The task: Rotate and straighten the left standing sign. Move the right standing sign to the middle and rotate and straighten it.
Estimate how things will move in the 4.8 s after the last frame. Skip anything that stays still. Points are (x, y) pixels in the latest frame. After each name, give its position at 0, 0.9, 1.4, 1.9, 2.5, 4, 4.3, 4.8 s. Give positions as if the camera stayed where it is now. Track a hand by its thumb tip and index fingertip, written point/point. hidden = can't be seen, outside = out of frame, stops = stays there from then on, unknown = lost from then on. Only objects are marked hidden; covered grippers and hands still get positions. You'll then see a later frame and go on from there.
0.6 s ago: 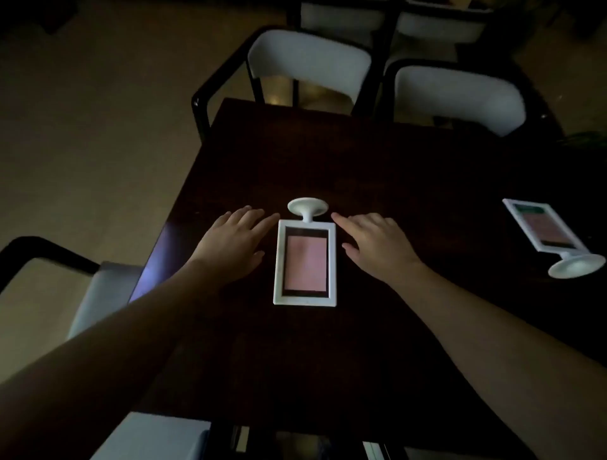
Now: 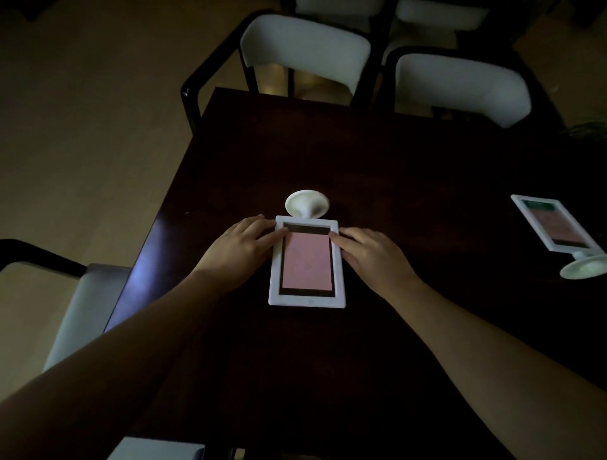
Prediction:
white sign stand with pink QR card: (307, 256) (310, 199) (310, 199) (308, 180) (308, 162) (292, 167) stops
left hand: (267, 254)/(280, 226) (280, 214)/(273, 203) (312, 287)/(296, 243) (305, 261)/(295, 225) (300, 239)/(292, 209) outside outside (566, 241)/(544, 230)
right hand: (347, 256)/(337, 233) (335, 218)/(339, 213) (301, 272)/(313, 242) (299, 248)/(308, 226) (300, 231)/(308, 210) outside outside outside

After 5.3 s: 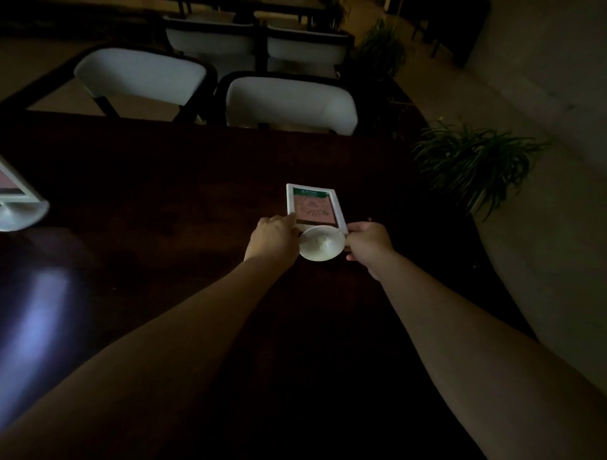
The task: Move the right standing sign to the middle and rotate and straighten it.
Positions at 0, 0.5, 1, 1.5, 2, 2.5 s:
white sign stand with green-topped pink QR card: (316, 212) (313, 188) (313, 223) (314, 225) (313, 224) (328, 208)
left hand: (292, 230)/(292, 227) (282, 244)/(280, 213) (282, 284)/(278, 242) (285, 305)/(265, 255) (306, 327)/(291, 277) (319, 301)/(305, 260)
right hand: (341, 238)/(340, 228) (337, 237)/(343, 222) (327, 259)/(333, 242) (340, 277)/(351, 263) (303, 310)/(316, 277) (311, 288)/(326, 261)

